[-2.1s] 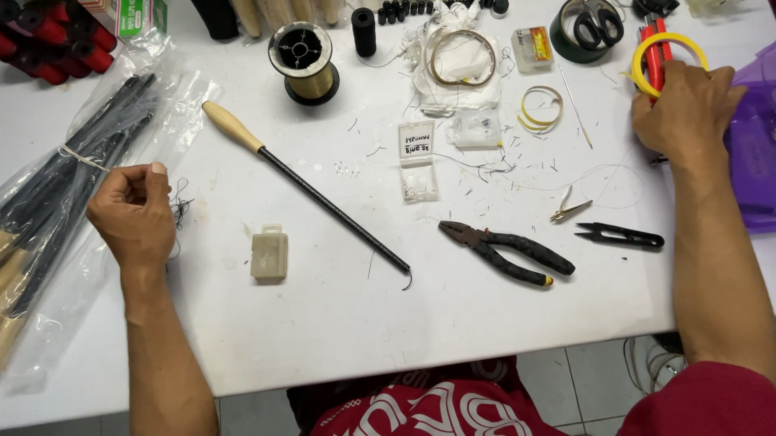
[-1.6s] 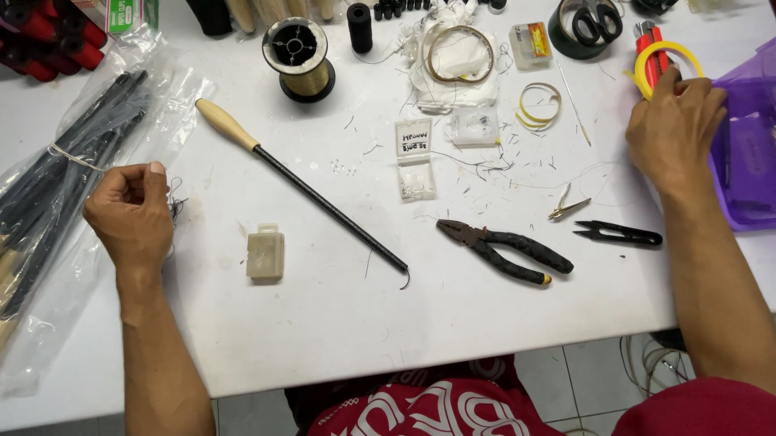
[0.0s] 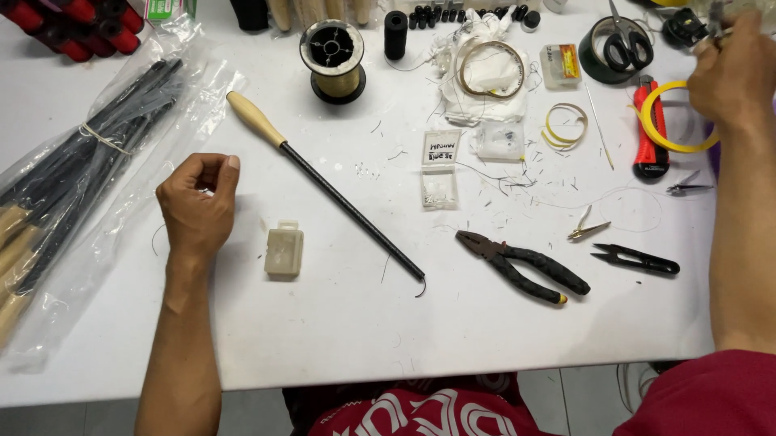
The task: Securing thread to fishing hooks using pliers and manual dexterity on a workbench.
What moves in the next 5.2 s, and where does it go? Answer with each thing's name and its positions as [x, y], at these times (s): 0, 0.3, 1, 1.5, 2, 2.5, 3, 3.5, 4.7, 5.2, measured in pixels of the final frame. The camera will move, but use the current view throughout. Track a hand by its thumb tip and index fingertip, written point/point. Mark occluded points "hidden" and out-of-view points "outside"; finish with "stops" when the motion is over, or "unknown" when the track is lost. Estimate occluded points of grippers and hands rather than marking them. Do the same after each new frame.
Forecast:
small cutting pliers with black and yellow handles: [718, 24] [740, 37] [594, 160] [581, 171] [579, 169] [494, 191] [476, 207] [479, 211] [449, 241] [453, 243]
left hand: [230, 158]/[231, 169] [289, 162]/[285, 168] [353, 159]/[358, 138] [358, 160]/[363, 144] [356, 158]/[368, 142] [422, 175]/[421, 150] [429, 203]/[424, 188] [436, 216]/[431, 192] [428, 224]/[406, 202] [425, 224]/[397, 200]
right hand: [706, 46]/[722, 29] [763, 53]/[737, 33] [573, 163]/[568, 162] [576, 174]/[547, 163] [584, 164]/[545, 152] [464, 199]/[451, 189] [446, 209]/[435, 210] [448, 217]/[438, 225] [436, 237]/[407, 227] [441, 240]/[418, 244]

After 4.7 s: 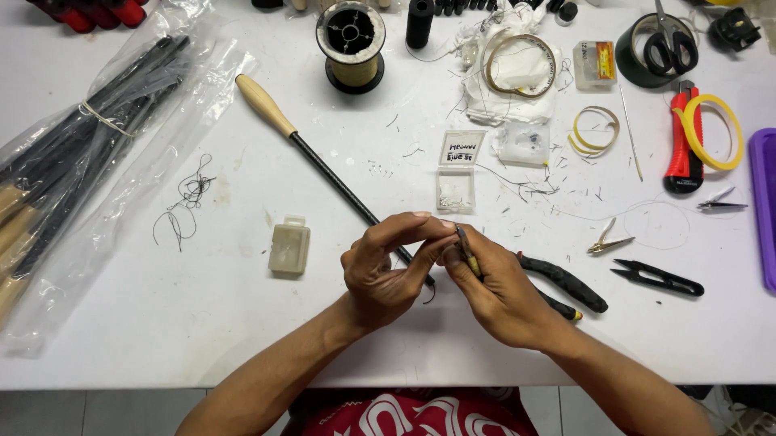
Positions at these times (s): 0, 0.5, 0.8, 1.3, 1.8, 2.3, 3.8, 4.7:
small cutting pliers with black and yellow handles: [469, 254] [472, 256] [474, 256] [472, 257] [472, 258] [473, 257] [463, 258] [470, 209]
left hand: [449, 237]/[429, 215] [446, 238]/[419, 212] [448, 241]/[421, 214] [449, 240]/[425, 216] [452, 241]/[428, 216] [453, 239]/[430, 215] [449, 227]/[457, 224] [468, 173]/[462, 185]
right hand: [455, 250]/[425, 236] [460, 253]/[434, 254] [459, 250]/[442, 270] [457, 250]/[437, 262] [456, 247]/[430, 253] [459, 247]/[434, 253] [417, 284]/[458, 289] [437, 217]/[456, 227]

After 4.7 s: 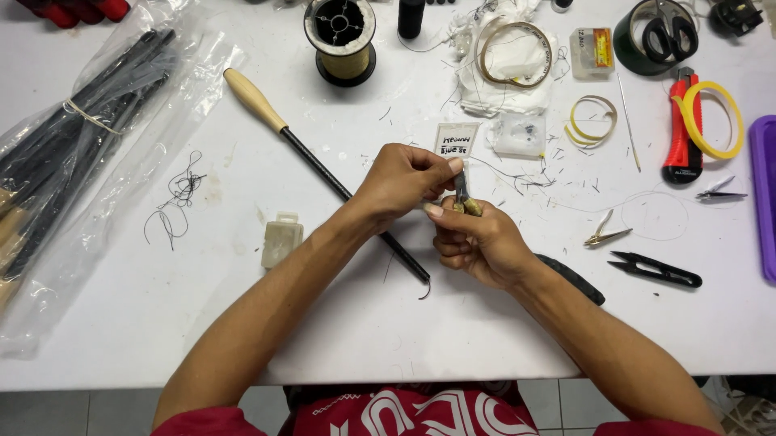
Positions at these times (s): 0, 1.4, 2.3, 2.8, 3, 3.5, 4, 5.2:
small cutting pliers with black and yellow handles: [463, 201] [484, 198] [483, 199] [501, 204] [501, 206] [501, 201] [503, 205] [464, 237]
left hand: [461, 165]/[456, 177] [374, 148]/[379, 144] [360, 152]/[359, 154] [445, 189]/[443, 192] [450, 194]/[448, 198] [452, 210]/[453, 189] [449, 210]/[444, 187] [441, 218]/[418, 198]
right hand: [430, 209]/[449, 219] [455, 207]/[461, 225] [454, 209]/[459, 227] [465, 204]/[453, 193] [462, 204]/[452, 202] [465, 206]/[452, 210] [467, 209]/[453, 210] [447, 233]/[430, 246]

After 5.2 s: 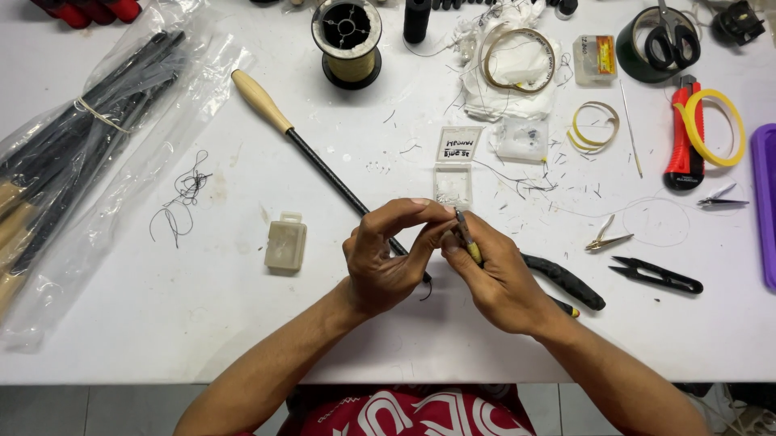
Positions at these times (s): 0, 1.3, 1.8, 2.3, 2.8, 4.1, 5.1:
small cutting pliers with black and yellow handles: [469, 240] [470, 241] [474, 244] [476, 243] [477, 242] [465, 207] [468, 207]
left hand: [447, 220]/[425, 200] [454, 225]/[410, 202] [455, 232]/[412, 203] [456, 231]/[415, 200] [459, 231]/[418, 191] [466, 174]/[462, 175] [461, 166]/[463, 172]
right hand: [453, 236]/[435, 248] [452, 235]/[443, 260] [457, 228]/[451, 261] [458, 229]/[454, 259] [454, 232]/[456, 258] [432, 217]/[456, 225] [441, 211]/[446, 221]

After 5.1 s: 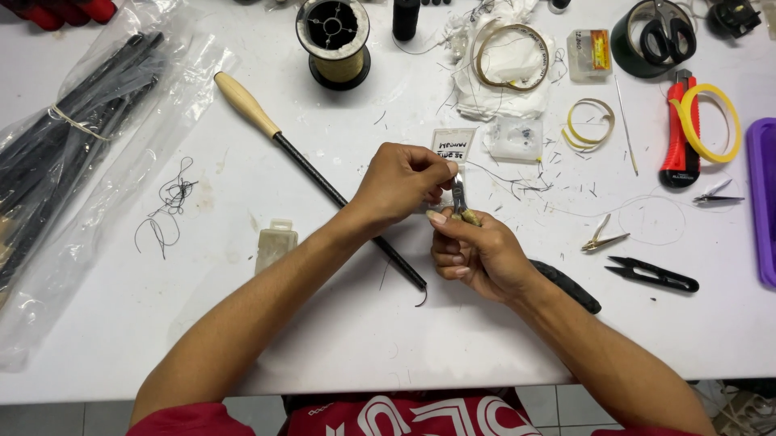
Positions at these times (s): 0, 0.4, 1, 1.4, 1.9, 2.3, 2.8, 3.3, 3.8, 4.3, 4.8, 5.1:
small cutting pliers with black and yellow handles: [461, 211] [459, 215] [479, 212] [480, 211] [479, 211] [477, 213] [476, 214] [484, 223] [486, 223] [489, 222] [484, 224] [461, 245]
left hand: [454, 168]/[455, 174] [442, 168]/[443, 176] [357, 143]/[357, 143] [364, 158]/[369, 154] [351, 151]/[366, 142] [352, 170]/[356, 166] [354, 165]/[352, 164] [438, 213]/[435, 212] [438, 213]/[437, 214] [439, 232]/[437, 202] [430, 220]/[418, 192] [434, 231]/[412, 207]
right hand: [433, 216]/[439, 226] [443, 219]/[418, 224] [464, 218]/[435, 212] [464, 217]/[437, 216] [463, 214]/[437, 215] [462, 216]/[435, 217] [459, 216]/[433, 219] [446, 228]/[434, 221] [451, 229]/[441, 228] [453, 232]/[443, 232] [452, 230]/[434, 228] [444, 247]/[420, 246]

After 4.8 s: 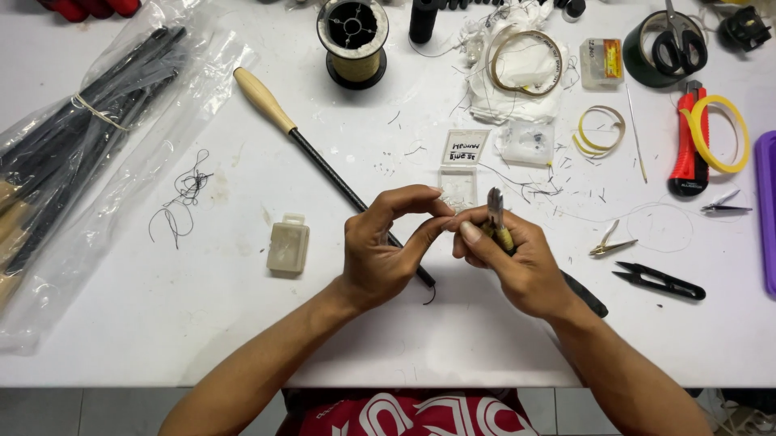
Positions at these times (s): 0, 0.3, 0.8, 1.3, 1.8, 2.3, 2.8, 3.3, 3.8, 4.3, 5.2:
small cutting pliers with black and yellow handles: [498, 224] [475, 244] [473, 250] [473, 252] [474, 253] [477, 252] [475, 253] [476, 255] [482, 256] [473, 254] [473, 215]
left hand: [447, 218]/[438, 189] [451, 228]/[433, 203] [454, 231]/[417, 202] [454, 234]/[412, 202] [458, 233]/[414, 203] [456, 231]/[418, 201] [459, 234]/[423, 204] [456, 236]/[425, 208] [464, 240]/[426, 200] [463, 227]/[466, 220] [474, 184]/[469, 187]
right hand: [467, 229]/[449, 227] [458, 245]/[433, 245] [456, 249]/[435, 257] [458, 248]/[441, 262] [457, 246]/[442, 266] [462, 244]/[448, 267] [460, 247]/[447, 266] [459, 246]/[449, 269] [457, 244]/[462, 279] [435, 267]/[457, 290] [438, 222]/[463, 236]

